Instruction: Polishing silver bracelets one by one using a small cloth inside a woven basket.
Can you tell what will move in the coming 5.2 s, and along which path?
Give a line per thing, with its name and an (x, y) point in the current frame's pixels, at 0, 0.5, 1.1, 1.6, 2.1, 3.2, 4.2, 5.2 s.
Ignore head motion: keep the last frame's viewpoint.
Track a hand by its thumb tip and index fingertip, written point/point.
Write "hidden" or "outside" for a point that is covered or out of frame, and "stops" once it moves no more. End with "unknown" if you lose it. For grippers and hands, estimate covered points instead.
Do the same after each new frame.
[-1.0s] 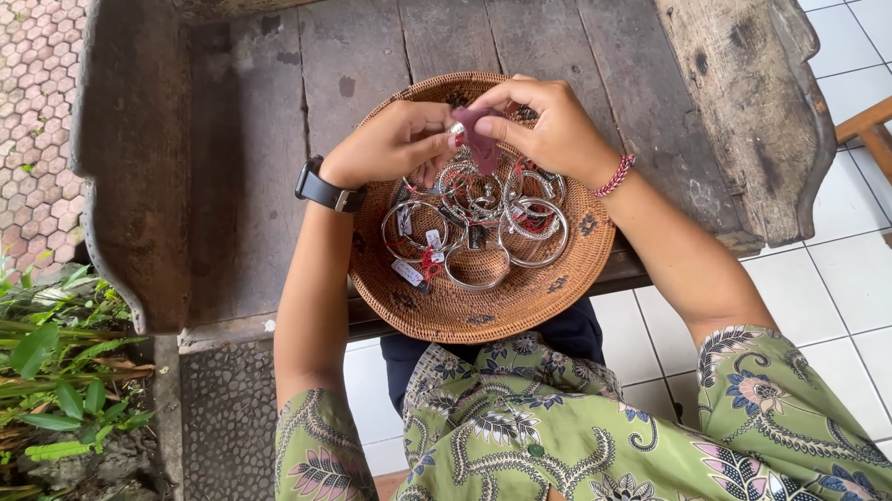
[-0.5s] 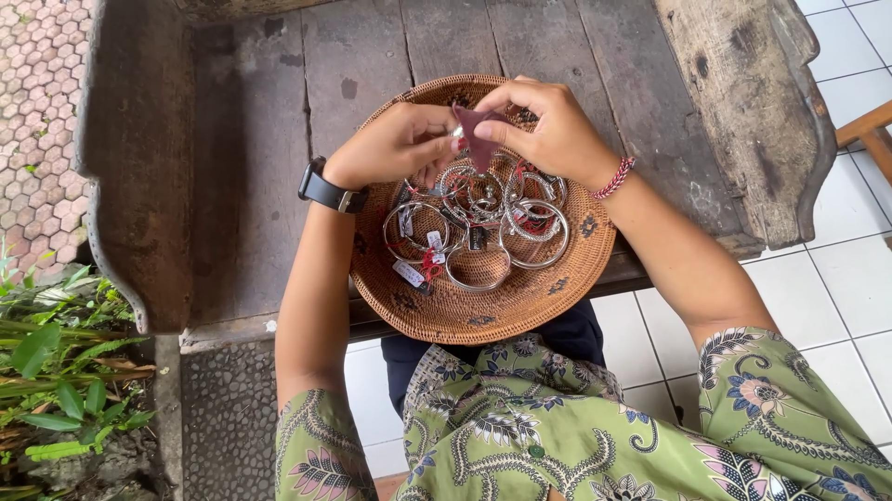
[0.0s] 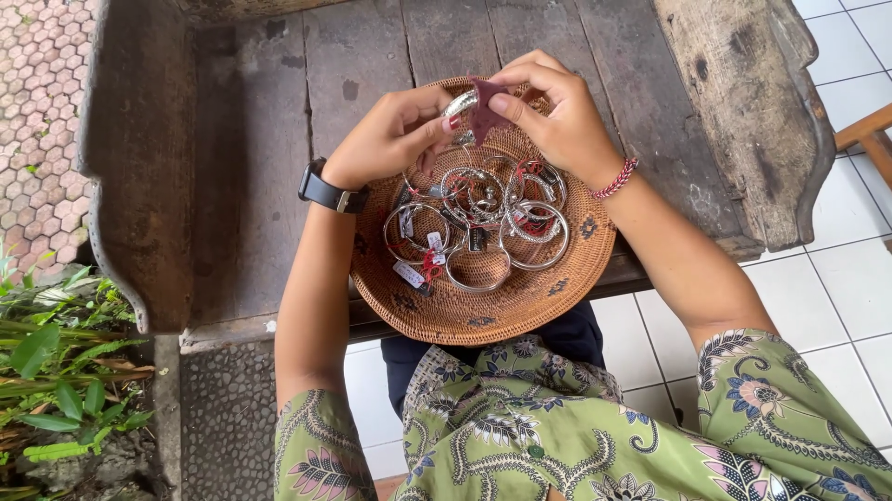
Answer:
wide silver bracelet: (464, 110) (463, 104) (457, 141) (461, 109) (459, 97) (459, 135) (457, 118) (458, 109)
small maroon polishing cloth: (488, 109) (488, 107) (477, 137) (492, 111) (487, 109) (481, 136) (489, 129) (491, 126)
left hand: (456, 120)/(445, 136) (454, 115)/(442, 134) (466, 148)/(442, 158) (456, 113)/(449, 133) (443, 98)/(438, 118) (460, 142)/(447, 157) (452, 122)/(444, 142) (452, 112)/(440, 137)
right hand: (493, 100)/(488, 87) (496, 96)/(491, 86) (475, 139)/(473, 126) (495, 100)/(488, 88) (495, 97)/(487, 83) (481, 123)/(479, 114) (482, 116)/(486, 117) (490, 107)/(477, 91)

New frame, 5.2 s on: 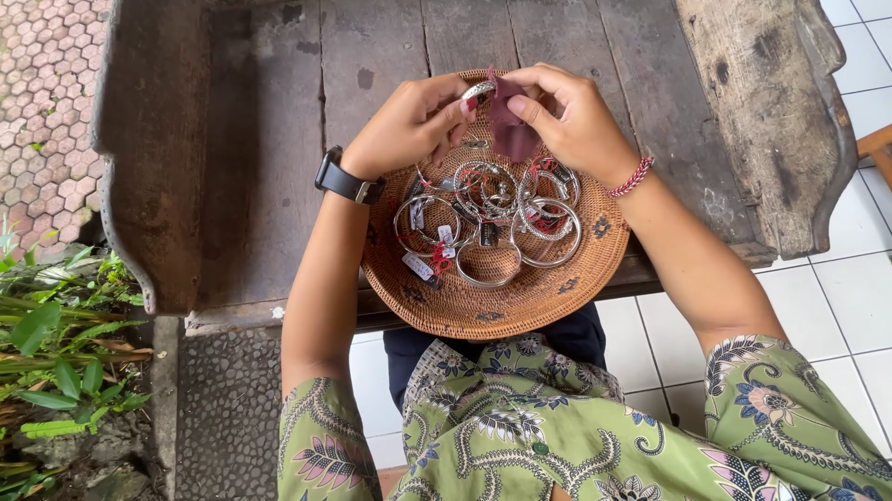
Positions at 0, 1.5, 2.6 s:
small maroon polishing cloth: (510, 120) (512, 108) (509, 98)

